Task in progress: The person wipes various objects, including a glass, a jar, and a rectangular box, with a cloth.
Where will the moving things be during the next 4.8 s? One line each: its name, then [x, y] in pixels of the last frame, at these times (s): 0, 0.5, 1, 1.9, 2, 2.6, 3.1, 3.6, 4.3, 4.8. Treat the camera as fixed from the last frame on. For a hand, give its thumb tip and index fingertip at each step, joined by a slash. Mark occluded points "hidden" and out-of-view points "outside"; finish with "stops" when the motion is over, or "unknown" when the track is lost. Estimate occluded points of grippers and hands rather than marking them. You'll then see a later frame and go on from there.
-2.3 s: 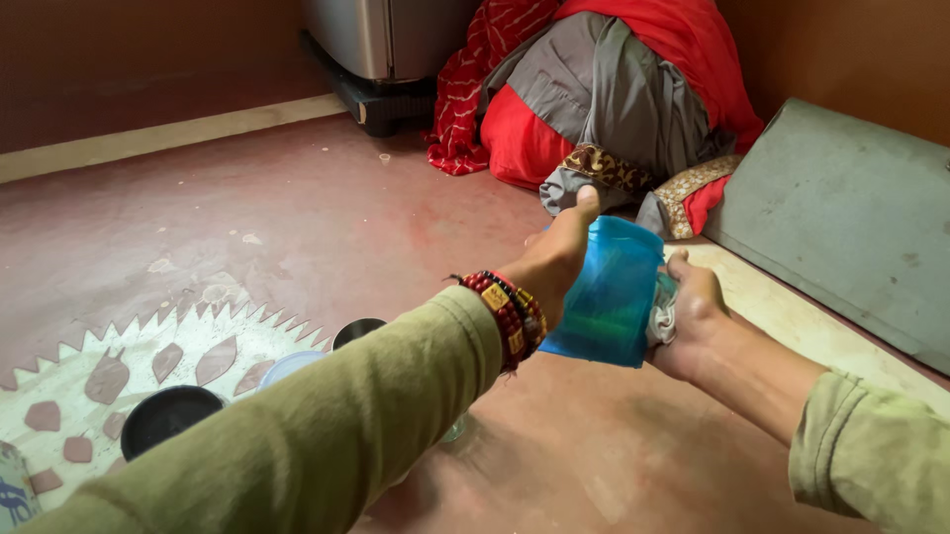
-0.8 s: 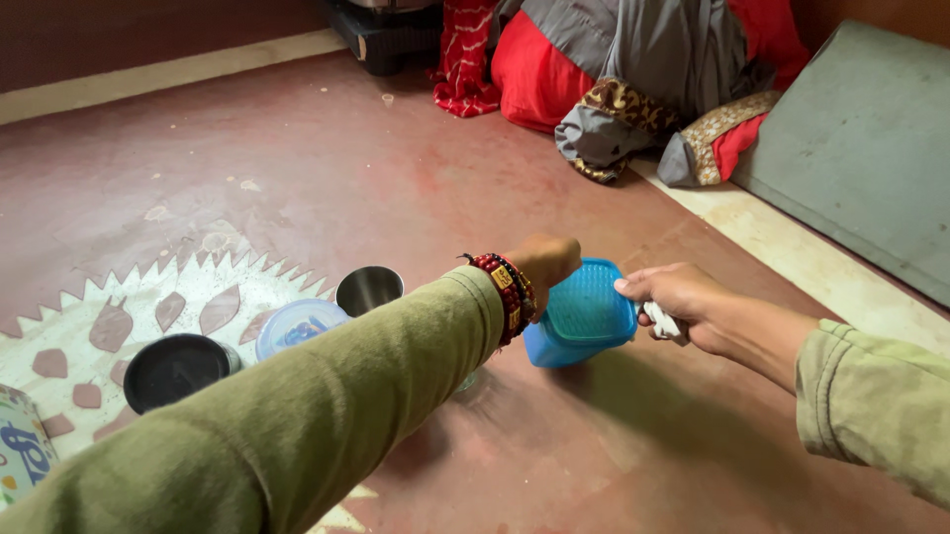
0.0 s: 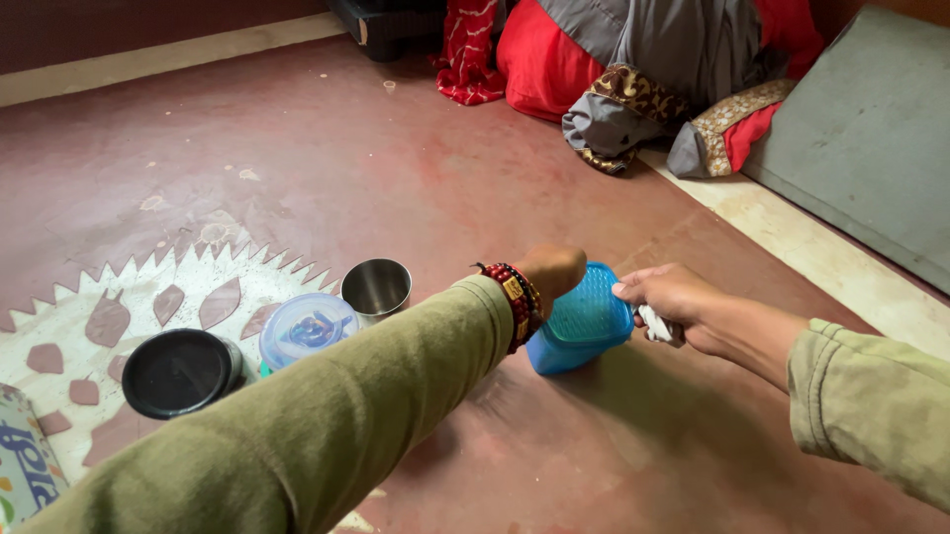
blue plastic container with lid: [579, 319] [591, 317] [542, 346] stops
off-white wiping cloth: [656, 325] [656, 289] [642, 262] [491, 268] [492, 272] [472, 316] [464, 301] [451, 305] [460, 316] [479, 299]
clear ribbed drinking glass: [466, 371] [466, 371] [466, 371] [466, 371] [466, 371] [466, 371] [466, 371] [466, 371] [454, 361] [465, 342]
left hand: [549, 297]/[555, 292] [553, 305]/[571, 287] [603, 245]/[581, 262] [446, 311]/[455, 302] [450, 310]/[462, 299] [468, 330]/[451, 329] [462, 348]/[438, 317] [463, 342]/[456, 345] [455, 343]/[452, 346] [451, 248]/[459, 301]
right hand: [616, 288]/[612, 295] [644, 274]/[661, 234] [623, 254]/[636, 201] [489, 291]/[457, 263] [485, 291]/[457, 264] [468, 326]/[438, 279] [507, 361]/[450, 285] [484, 362]/[449, 361] [485, 376]/[443, 379] [490, 328]/[460, 312]

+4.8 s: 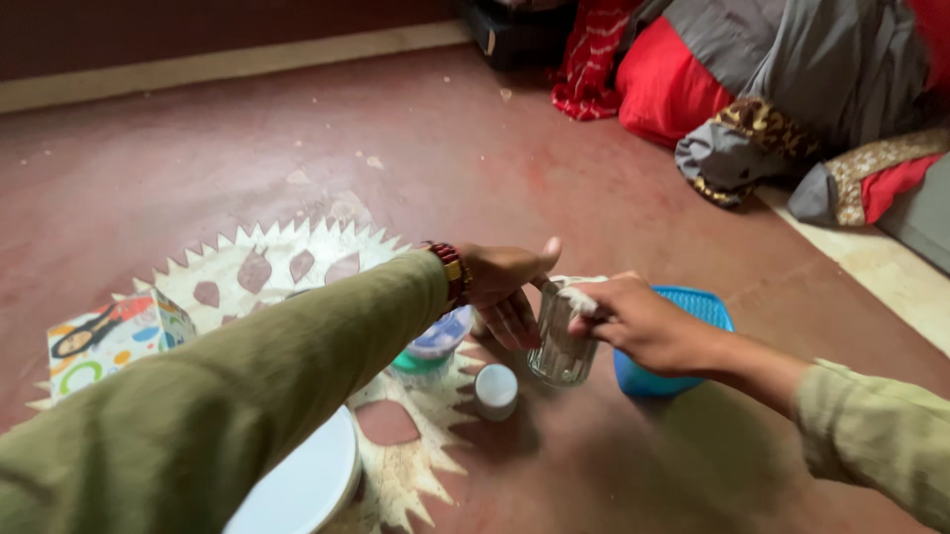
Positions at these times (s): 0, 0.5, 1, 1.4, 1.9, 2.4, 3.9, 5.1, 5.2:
off-white wiping cloth: [580, 297] [635, 210] [639, 209] [676, 196] [591, 213] [585, 208] [600, 296] [644, 289] [654, 298]
clear ribbed drinking glass: [564, 334] [601, 272] [609, 267] [596, 263] [543, 227] [555, 232] [580, 245] [568, 272] [575, 271]
left hand: [554, 247]/[548, 299] [611, 205]/[629, 269] [629, 200]/[611, 251] [610, 198]/[597, 240] [548, 160]/[522, 220] [561, 164]/[533, 227] [577, 176]/[572, 227] [608, 227]/[567, 240] [617, 255]/[567, 237]
right hand: [588, 325]/[559, 306] [629, 203]/[599, 233] [642, 184]/[633, 189] [701, 173]/[707, 154] [619, 167]/[594, 180] [587, 192]/[563, 184] [610, 249]/[599, 235] [628, 203]/[612, 237] [621, 212]/[603, 250]

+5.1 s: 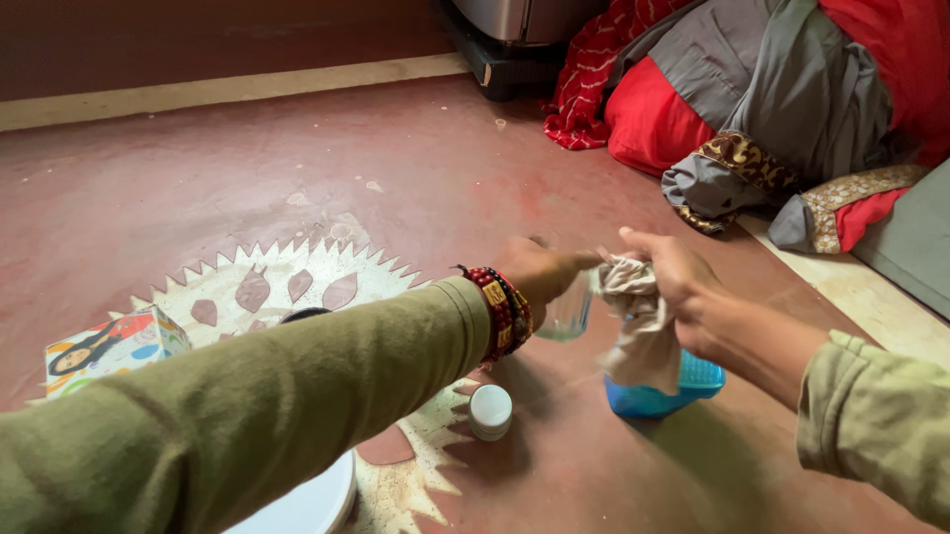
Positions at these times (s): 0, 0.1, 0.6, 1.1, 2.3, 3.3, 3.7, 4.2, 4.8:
off-white wiping cloth: [638, 314] [648, 323] [647, 345] [632, 370] [635, 388] [630, 331] [620, 321] [552, 314] [467, 317]
clear ribbed drinking glass: [566, 297] [572, 296] [572, 310] [568, 334] [561, 352] [568, 360] stops
left hand: [603, 254]/[563, 266] [612, 281]/[564, 263] [595, 316]/[560, 281] [570, 302]/[558, 307] [534, 357]/[574, 321] [591, 273]/[588, 288] [587, 254]/[589, 278] [517, 240]/[516, 267] [422, 276]/[421, 289]
right hand: [622, 232]/[607, 264] [615, 240]/[598, 276] [600, 291]/[602, 313] [592, 326]/[600, 340] [593, 349]/[592, 337] [590, 289]/[588, 279] [575, 281]/[578, 281] [500, 272]/[501, 268] [428, 294]/[433, 279]

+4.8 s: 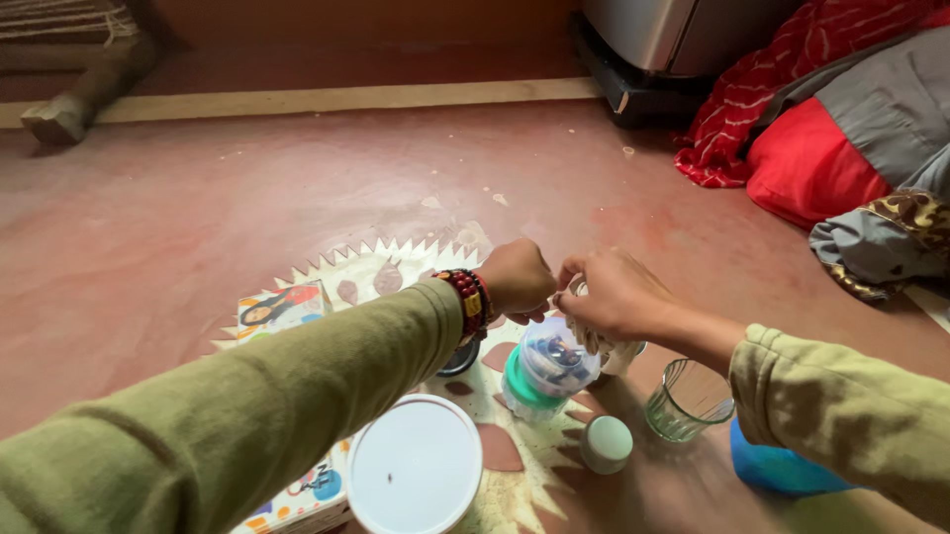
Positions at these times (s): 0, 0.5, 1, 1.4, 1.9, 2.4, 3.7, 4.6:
off-white wiping cloth: [597, 329] [628, 338] [627, 357] [627, 366] [640, 363] [658, 361] [655, 343] [643, 306]
small round clear container with lavender lid: [560, 356] [560, 356] [562, 355] [562, 355] [567, 335] [581, 325] [580, 311] [607, 303]
left hand: [554, 283]/[549, 296] [554, 315]/[548, 301] [573, 372]/[551, 320] [572, 369]/[556, 315] [572, 331]/[559, 299] [583, 300]/[565, 295] [537, 298]/[544, 276] [600, 243]/[587, 287]
right hand: [561, 301]/[566, 288] [590, 313]/[589, 307] [584, 327]/[587, 313] [585, 338]/[588, 323] [590, 311]/[600, 328] [606, 292]/[618, 345] [602, 275]/[613, 313] [627, 249]/[605, 256]

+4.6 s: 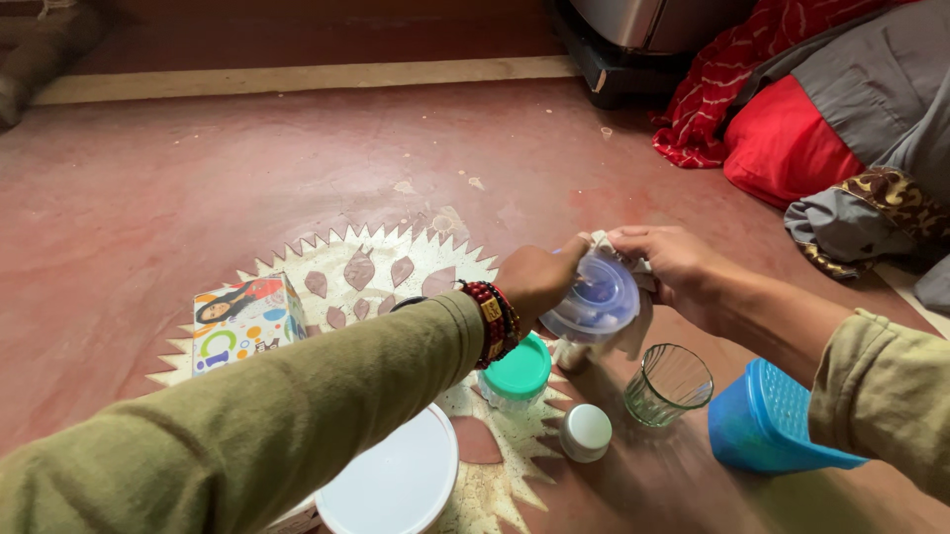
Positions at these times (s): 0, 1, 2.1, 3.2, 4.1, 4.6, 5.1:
off-white wiping cloth: [631, 297] [608, 277] [593, 292] [654, 301] [611, 284] [640, 285] [613, 299]
small round clear container with lavender lid: [592, 297] [567, 240] [563, 216] [618, 258] [574, 235] [597, 257] [567, 249]
left hand: [585, 232]/[573, 278] [524, 203]/[550, 231] [515, 195]/[514, 228] [605, 218]/[625, 239] [567, 210]/[549, 242] [593, 228]/[600, 243] [560, 219]/[551, 242]
right hand: [613, 238]/[591, 246] [633, 234]/[609, 239] [620, 235]/[593, 252] [656, 217]/[630, 236] [628, 246]/[612, 232] [649, 249]/[636, 232] [621, 260]/[601, 249]

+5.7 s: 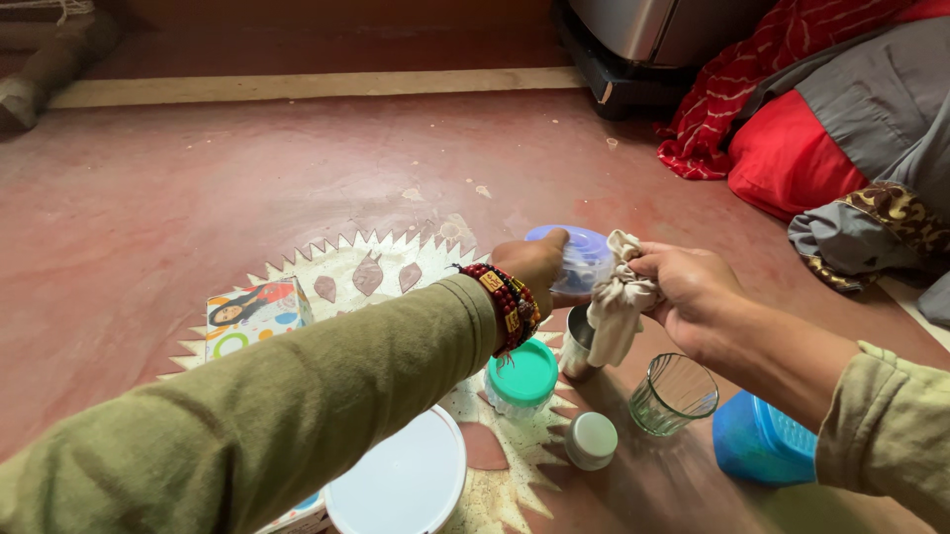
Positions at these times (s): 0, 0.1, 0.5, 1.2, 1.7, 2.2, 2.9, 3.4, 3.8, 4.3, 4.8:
off-white wiping cloth: [622, 297] [625, 298] [644, 316] [624, 321] [589, 317] [600, 310] [617, 338] [620, 348] [635, 351] [742, 364] [826, 402]
small round clear container with lavender lid: [573, 261] [579, 262] [607, 290] [591, 282] [543, 266] [580, 272] [623, 269] [622, 269] [614, 265] [664, 295] [714, 338]
left hand: [567, 230]/[558, 255] [572, 234]/[569, 256] [600, 254]/[609, 275] [582, 246]/[582, 264] [537, 239]/[495, 261] [553, 241]/[565, 261] [587, 230]/[606, 244] [583, 223]/[590, 253] [573, 231]/[583, 257] [643, 257]/[643, 282] [691, 301]/[679, 311]
right hand: [637, 259]/[615, 250] [641, 262]/[620, 252] [653, 271]/[623, 261] [639, 257]/[621, 254] [597, 268]/[580, 259] [628, 260]/[614, 261] [627, 242]/[599, 264] [637, 273]/[600, 284] [667, 243]/[615, 281] [719, 273]/[701, 301] [776, 332]/[769, 354]

